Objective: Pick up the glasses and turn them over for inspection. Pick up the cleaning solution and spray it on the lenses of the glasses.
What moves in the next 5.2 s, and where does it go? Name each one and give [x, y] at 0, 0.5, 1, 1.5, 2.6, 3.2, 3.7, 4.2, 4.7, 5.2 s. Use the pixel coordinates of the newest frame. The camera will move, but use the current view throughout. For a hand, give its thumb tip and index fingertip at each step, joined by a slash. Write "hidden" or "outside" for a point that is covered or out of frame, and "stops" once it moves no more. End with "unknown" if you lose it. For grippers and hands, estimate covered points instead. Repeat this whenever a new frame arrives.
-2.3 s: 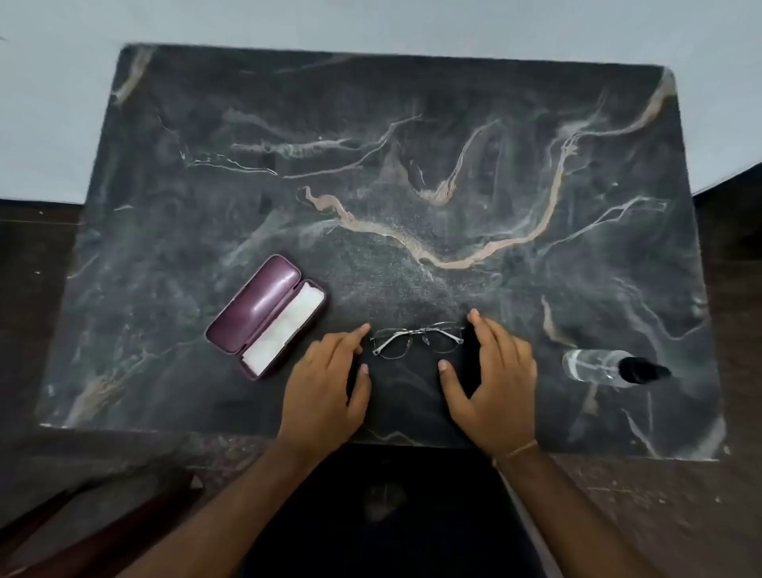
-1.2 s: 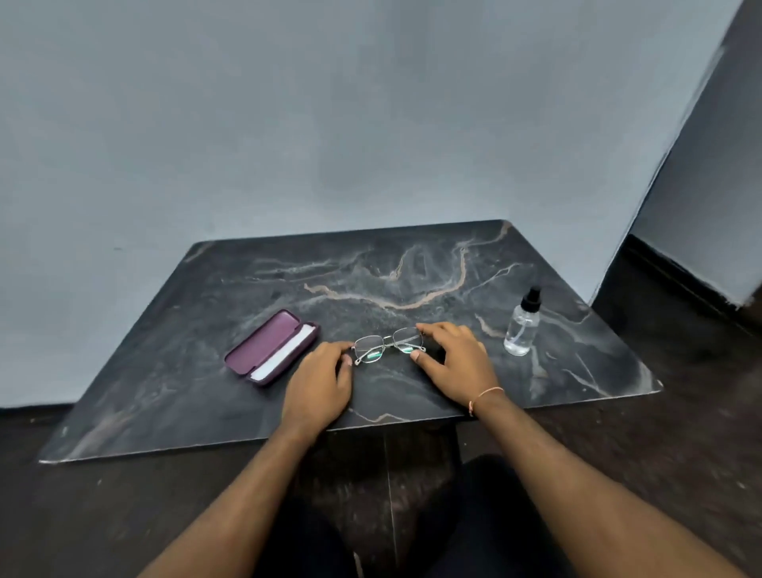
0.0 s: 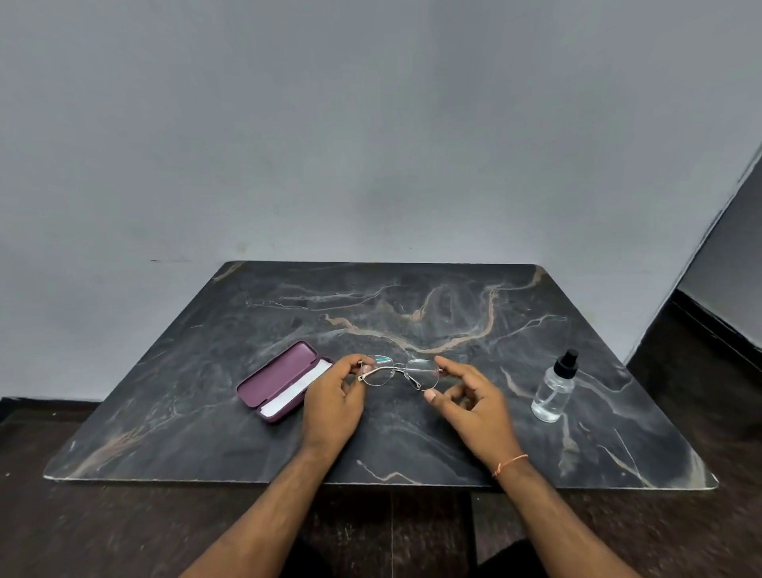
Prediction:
metal-framed eyeglasses: [399, 373] [402, 375] [418, 373] [417, 372] [419, 370] [417, 368] [414, 367] stops
clear spray bottle with black nozzle: [555, 389] [555, 389] [555, 389] [555, 389] [555, 389] [555, 381] [476, 412] [400, 404] [416, 407] [471, 400]
left hand: [364, 373]/[374, 362] [367, 375]/[378, 364] [372, 374]/[375, 364] [369, 374]/[376, 371] [373, 375]/[381, 378] [368, 372]/[378, 377] [369, 370]/[376, 375] stops
right hand: [428, 396]/[435, 359] [437, 373]/[433, 362] [454, 369]/[448, 358] [460, 368]/[462, 346] [463, 379]/[478, 350] [537, 386]/[575, 341] [476, 406]/[504, 357] [380, 409]/[391, 350] [396, 412]/[408, 351] [456, 394]/[480, 342]

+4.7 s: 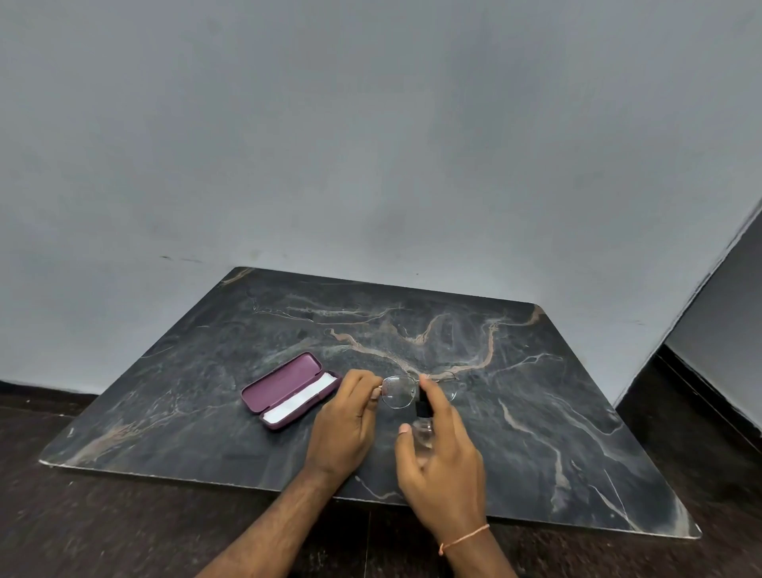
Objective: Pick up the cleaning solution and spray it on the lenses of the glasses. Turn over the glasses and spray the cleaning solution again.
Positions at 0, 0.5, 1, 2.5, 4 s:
metal-framed eyeglasses: [417, 389] [418, 389] [419, 388] [419, 388] [461, 425]
clear spray bottle with black nozzle: [423, 428] [477, 426] [471, 418] [529, 413] [542, 417]
left hand: [376, 385]/[383, 389] [373, 384]/[381, 390] [374, 384]/[382, 390] [374, 385]/[384, 390] [404, 390]/[430, 368]
right hand: [403, 431]/[421, 373] [462, 419]/[490, 371] [453, 413]/[472, 366] [511, 405]/[539, 364] [430, 349]/[415, 354]

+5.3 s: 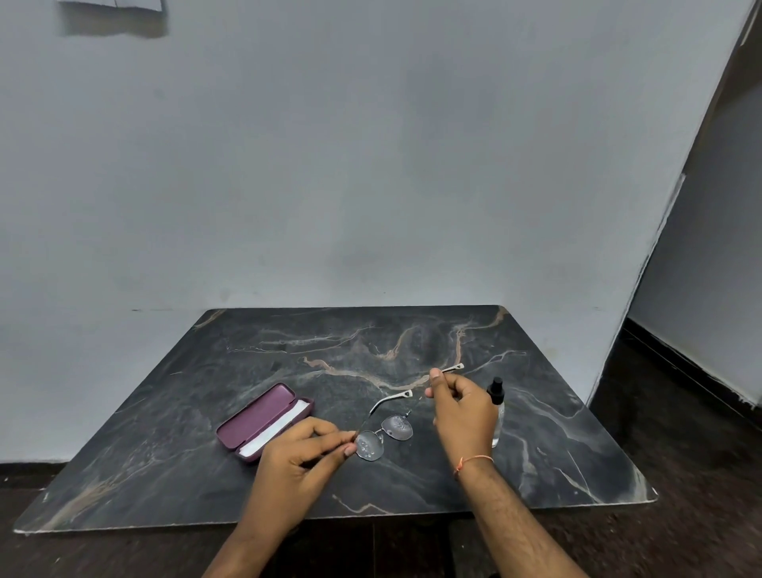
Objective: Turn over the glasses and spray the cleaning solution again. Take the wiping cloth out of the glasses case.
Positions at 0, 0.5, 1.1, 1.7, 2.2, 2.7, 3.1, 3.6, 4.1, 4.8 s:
metal-framed eyeglasses: [385, 433] [384, 418] [383, 415] [379, 408] [380, 414] [377, 414] [384, 413] stops
clear spray bottle with black nozzle: [497, 408] [497, 408] [489, 410] [453, 439] [411, 431] [388, 435] [429, 423] [447, 418] [504, 409] [510, 411]
left hand: [349, 444]/[355, 429] [352, 420]/[355, 409] [351, 418]/[354, 408] [347, 414]/[350, 406] [349, 414]/[353, 406] [351, 413]/[354, 405] [351, 410]/[354, 406] [349, 413]/[353, 408] stops
right hand: [437, 370]/[430, 387] [437, 391]/[442, 384] [471, 415]/[505, 373] [463, 421]/[456, 375] [393, 426]/[394, 388] [370, 431]/[369, 398] [415, 415]/[409, 384] [440, 419]/[440, 377] [487, 407]/[503, 377] [470, 374]/[446, 408]

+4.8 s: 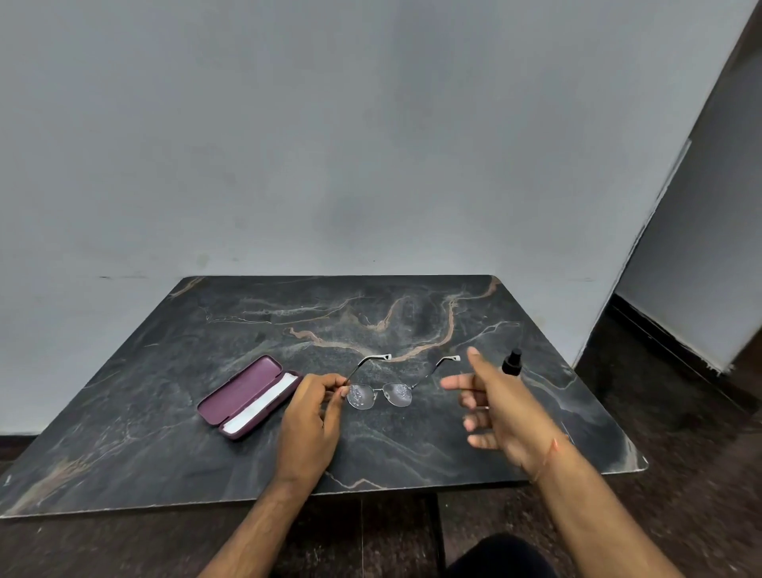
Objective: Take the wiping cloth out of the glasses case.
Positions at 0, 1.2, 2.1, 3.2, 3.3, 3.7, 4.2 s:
left hand: [342, 391]/[346, 382] [342, 397]/[356, 397] [333, 399]/[338, 381] [261, 428]/[228, 390] [261, 428]/[227, 390] [264, 429]/[230, 390] [262, 422]/[227, 390]
right hand: [471, 347]/[444, 382] [441, 436]/[446, 443] [440, 431]/[458, 399] [274, 394]/[280, 393] [269, 400]/[278, 394] [278, 406]/[288, 394] [275, 380]/[277, 384]

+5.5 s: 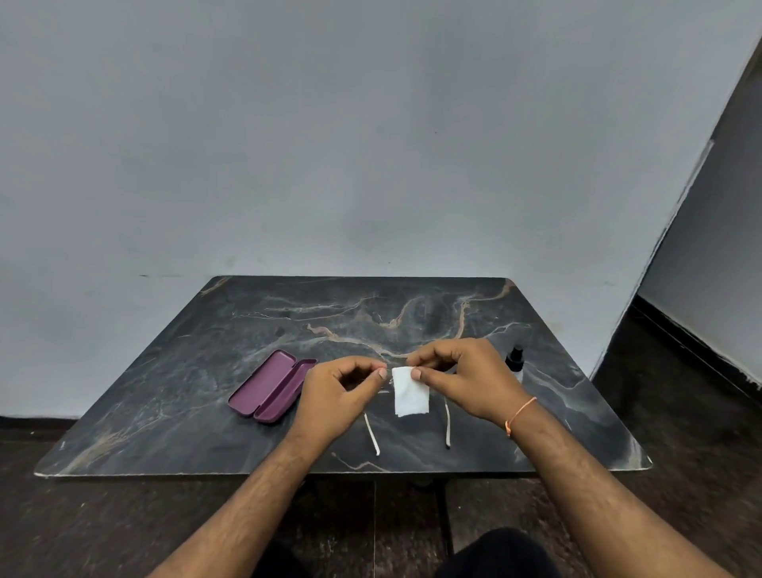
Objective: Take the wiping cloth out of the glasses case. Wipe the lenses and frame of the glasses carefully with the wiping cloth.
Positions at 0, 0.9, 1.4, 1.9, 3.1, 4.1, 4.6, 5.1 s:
metal-framed eyeglasses: [389, 384] [389, 384] [389, 384] [398, 377] [404, 387] [405, 388] [402, 389] [399, 387]
white wiping cloth: [410, 391] [409, 373] [415, 388] [437, 416] [391, 392] stops
left hand: [380, 373]/[386, 369] [397, 367]/[398, 362] [387, 384]/[396, 383] [354, 394]/[364, 375] [373, 409]/[376, 403] [373, 407]/[376, 401] stops
right hand: [415, 373]/[409, 365] [418, 383]/[417, 369] [414, 386]/[414, 378] [437, 415]/[438, 409] [393, 405]/[388, 398] [389, 409]/[377, 394] [395, 411]/[387, 400] [395, 410]/[387, 401]

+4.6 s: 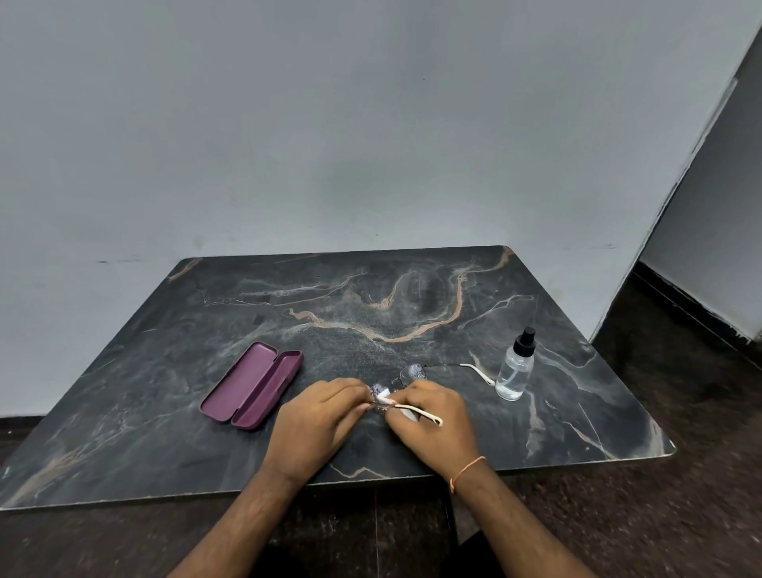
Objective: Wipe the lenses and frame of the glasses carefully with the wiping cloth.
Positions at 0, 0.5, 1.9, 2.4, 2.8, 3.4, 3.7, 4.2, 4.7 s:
right hand: [392, 409]/[383, 396] [392, 407]/[382, 397] [388, 406]/[378, 395] [389, 393]/[384, 386] [393, 396]/[382, 387] [386, 404]/[377, 391] [385, 401]/[374, 384] [387, 394]/[378, 374] [385, 403]/[374, 383]

